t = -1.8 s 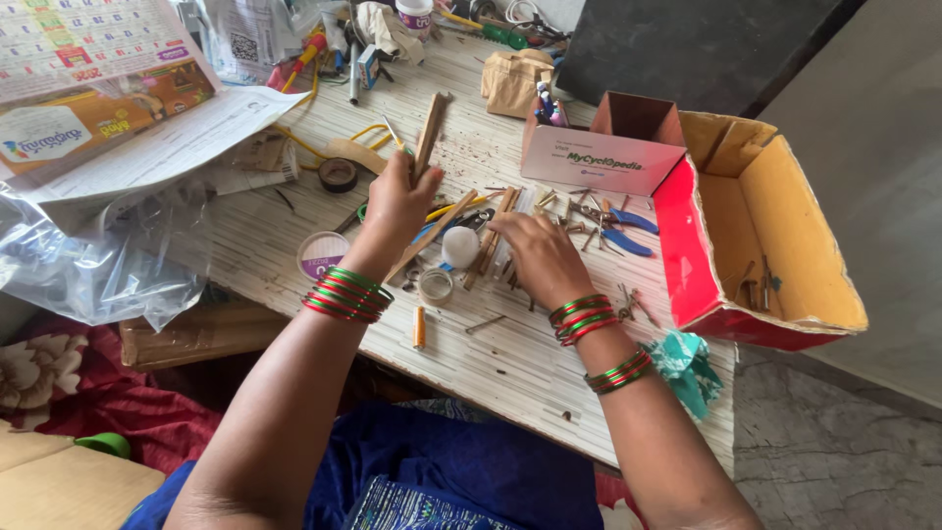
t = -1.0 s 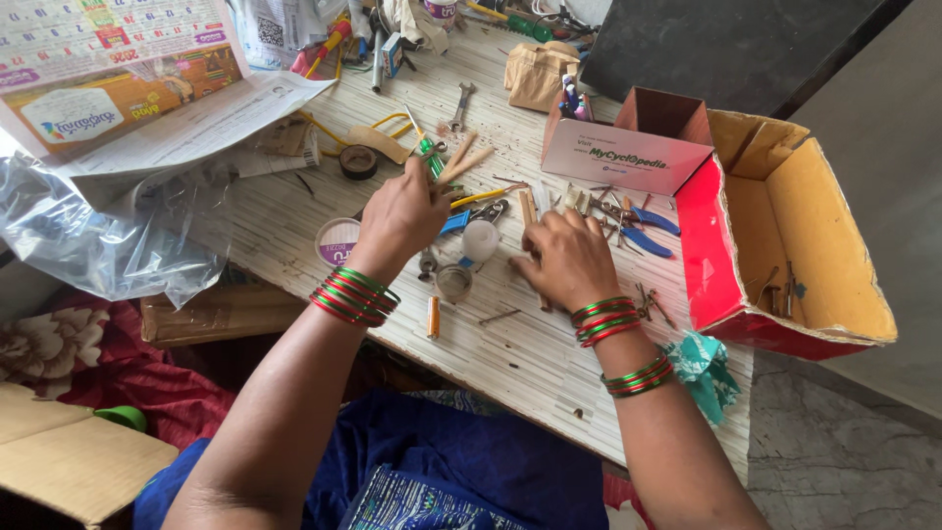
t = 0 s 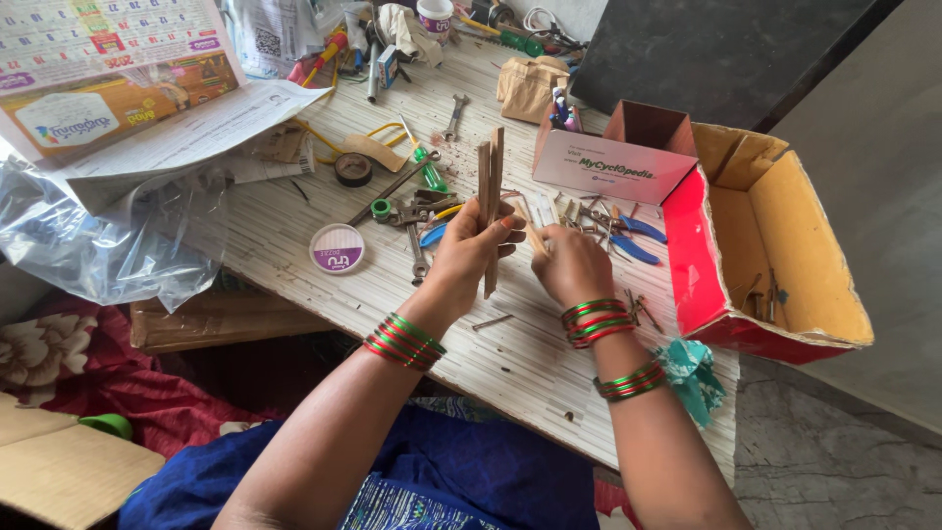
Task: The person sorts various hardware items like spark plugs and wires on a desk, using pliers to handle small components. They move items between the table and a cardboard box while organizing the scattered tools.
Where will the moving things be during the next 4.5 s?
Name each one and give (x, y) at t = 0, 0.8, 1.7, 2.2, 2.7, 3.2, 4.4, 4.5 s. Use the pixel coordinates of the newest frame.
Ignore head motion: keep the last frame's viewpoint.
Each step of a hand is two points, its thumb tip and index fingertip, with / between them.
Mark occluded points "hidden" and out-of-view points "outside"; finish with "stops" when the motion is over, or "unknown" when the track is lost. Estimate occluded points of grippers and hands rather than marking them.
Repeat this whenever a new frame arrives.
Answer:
bundle of wooden sticks: (490, 206) (520, 222) (528, 206) (496, 181) (455, 165) (488, 193) (558, 232) (560, 228)
bunch of translucent glue sticks: (542, 213) hidden (560, 232) (557, 242) (567, 219) (537, 243) hidden hidden
left hand: (508, 221)/(510, 211) (540, 243)/(535, 206) (542, 222)/(540, 215) (517, 176)/(517, 174) (475, 164)/(478, 161) (510, 188)/(516, 195) (556, 225)/(557, 186) (564, 251)/(561, 206)
right hand: (540, 255)/(542, 241) (546, 230)/(536, 202) (556, 260)/(579, 256) (559, 260)/(570, 247) (575, 238)/(571, 239) (537, 228)/(547, 208) (530, 243)/(535, 233) (529, 250)/(536, 240)

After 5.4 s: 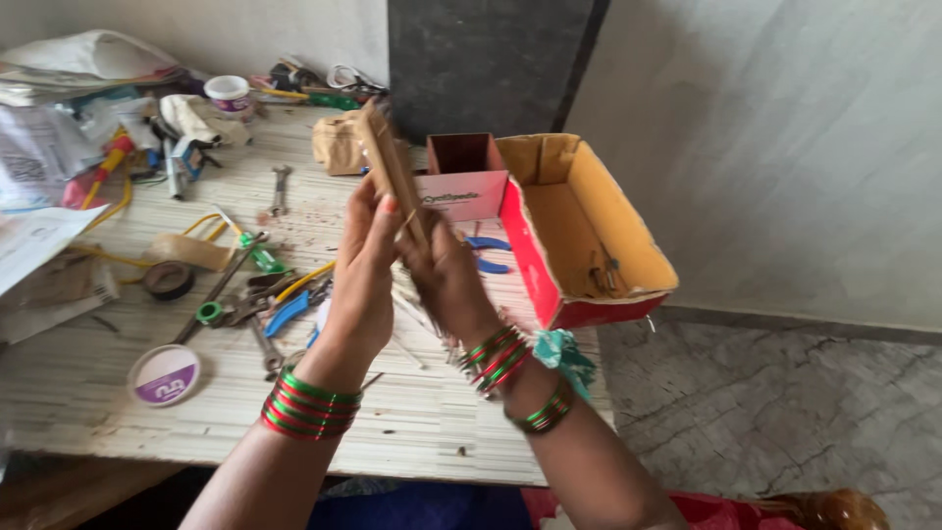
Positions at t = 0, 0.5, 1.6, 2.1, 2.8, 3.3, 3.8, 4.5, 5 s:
bundle of wooden sticks: (395, 184) (552, 198) (567, 269) stops
bunch of translucent glue sticks: hidden hidden (356, 275) (398, 262) (399, 221) (414, 218) (414, 219) (413, 212) (422, 205)
pair of whitish glue sticks: hidden hidden hidden (411, 303) (411, 303) (411, 303) (411, 303) (416, 302) (299, 266)
left hand: (384, 203)/(388, 174) (506, 210)/(506, 201) (313, 256)/(316, 252) (333, 274)/(340, 268) (380, 275)/(377, 280) (366, 283)/(371, 280) (389, 280)/(404, 275) (385, 283)/(383, 284) (363, 272)/(373, 260)
right hand: (397, 234)/(401, 208) (555, 225)/(564, 219) (376, 298)/(392, 280) (402, 259)/(405, 252) (417, 243)/(418, 244) (420, 240)/(430, 231) (422, 240)/(430, 232) (425, 238)/(426, 239) (430, 233)/(427, 237)

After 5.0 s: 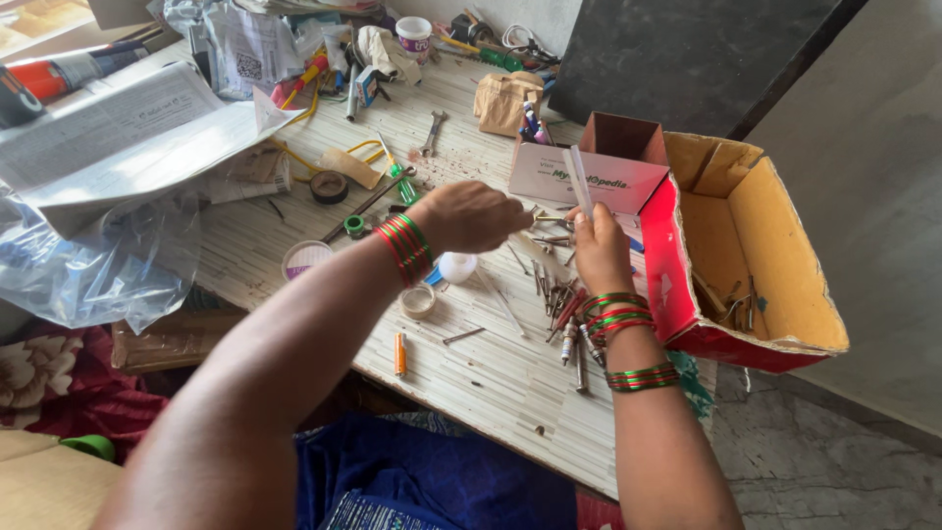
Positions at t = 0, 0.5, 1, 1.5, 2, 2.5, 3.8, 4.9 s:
bunch of translucent glue sticks: (580, 188) (489, 261) (503, 181) hidden hidden hidden hidden hidden
pair of whitish glue sticks: (448, 213) (336, 127) (353, 208) hidden hidden hidden hidden hidden
left hand: (508, 235)/(520, 226) (338, 161)/(350, 178) (334, 235)/(351, 224) (256, 227)/(261, 206) (244, 205)/(248, 195) (357, 240)/(361, 222) (505, 254)/(510, 258) (516, 229)/(522, 211)
right hand: (579, 218)/(574, 221) (495, 291)/(512, 284) (500, 214)/(515, 219) (281, 198)/(303, 202) (294, 213)/(286, 195) (554, 212)/(542, 199) (565, 299)/(552, 266) (526, 298)/(535, 270)

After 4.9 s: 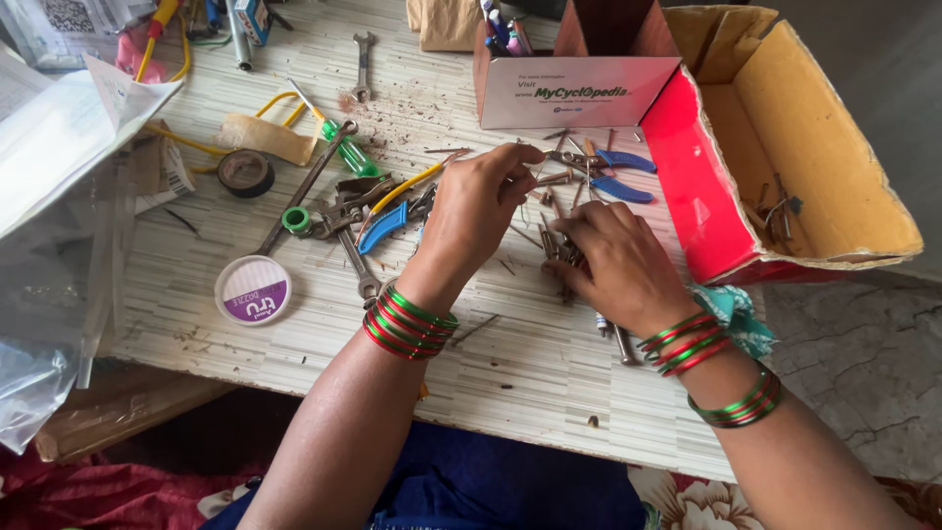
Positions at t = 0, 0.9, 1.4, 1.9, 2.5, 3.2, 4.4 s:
small white plastic bottle: hidden hidden hidden hidden hidden (402, 224) (408, 265)
left hand: (533, 182)/(537, 156) (522, 177)/(529, 164) (540, 171)/(532, 137) (525, 150)/(526, 155) (512, 160)/(477, 156) (389, 183)/(374, 179) (480, 215)/(477, 212)
right hand: (557, 267)/(561, 228) (559, 225)/(566, 218) (558, 195)/(559, 189) (531, 233)/(539, 226) (568, 201)/(572, 191) (616, 189)/(590, 155) (536, 269)/(536, 258)

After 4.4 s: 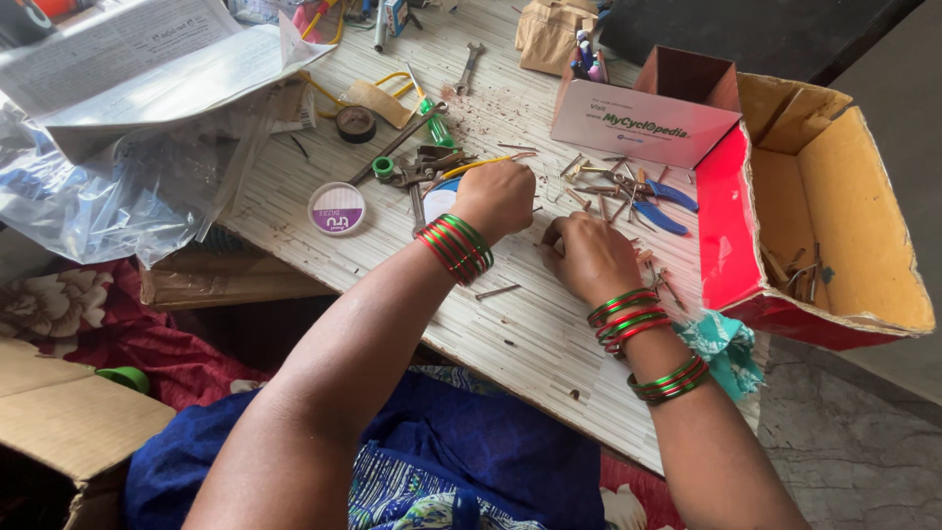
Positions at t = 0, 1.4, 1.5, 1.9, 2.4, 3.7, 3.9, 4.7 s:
red pen-like sticks: (591, 256) (591, 256) (591, 256) (591, 256) (591, 256) (591, 256) (591, 256) (561, 221)
long thin nail: (497, 291) (497, 291) (497, 291) (530, 273) (577, 247) hidden hidden hidden
left hand: (515, 202)/(514, 200) (534, 222)/(518, 244) (531, 261)/(509, 261) (504, 285)/(490, 271) (587, 225)/(585, 242) (597, 279)/(595, 280) (561, 218)/(551, 219) (526, 209)/(522, 219)
right hand: (547, 253)/(551, 245) (601, 193)/(601, 194) (595, 198)/(593, 195) (589, 210)/(583, 200) (626, 248)/(638, 240) (633, 245)/(639, 243) (621, 246)/(625, 241) (594, 232)/(587, 227)

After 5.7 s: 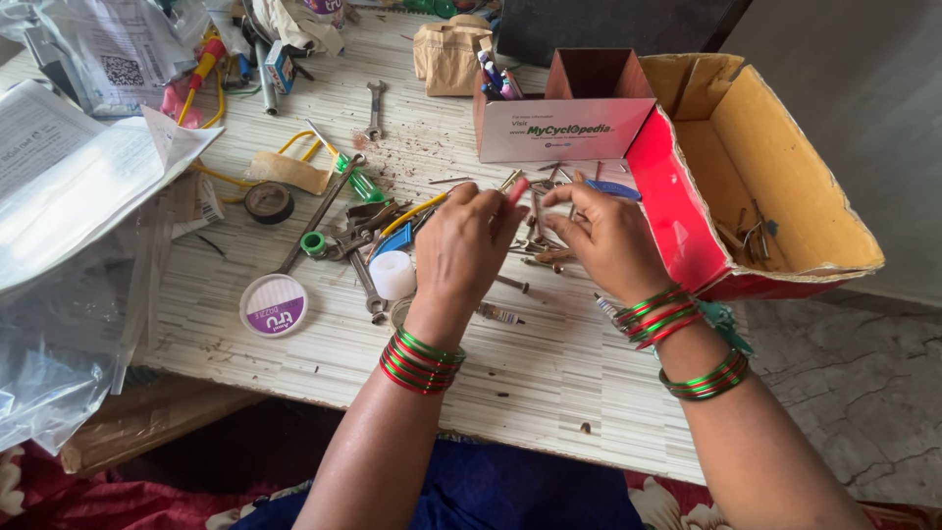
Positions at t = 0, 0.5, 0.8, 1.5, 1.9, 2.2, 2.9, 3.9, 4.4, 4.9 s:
red pen-like sticks: (512, 194) (513, 215) (518, 241) (489, 192) (462, 177) (479, 185) (528, 240) (450, 186) (535, 243) (526, 226)
left hand: (523, 210)/(500, 219) (523, 231)/(499, 231) (525, 251)/(509, 250) (507, 202)/(504, 209) (491, 191)/(496, 162) (497, 187)/(496, 193) (540, 241)/(520, 244) (473, 190)/(475, 185) (546, 248)/(531, 245) (536, 225)/(519, 229)
right hand: (549, 224)/(551, 209) (579, 247)/(578, 235) (583, 236)/(573, 231) (656, 156)/(615, 179) (556, 221)/(558, 233) (552, 249)/(558, 238) (566, 240)/(572, 235) (561, 260)/(566, 254) (564, 262)/(562, 250) (600, 200)/(597, 198)

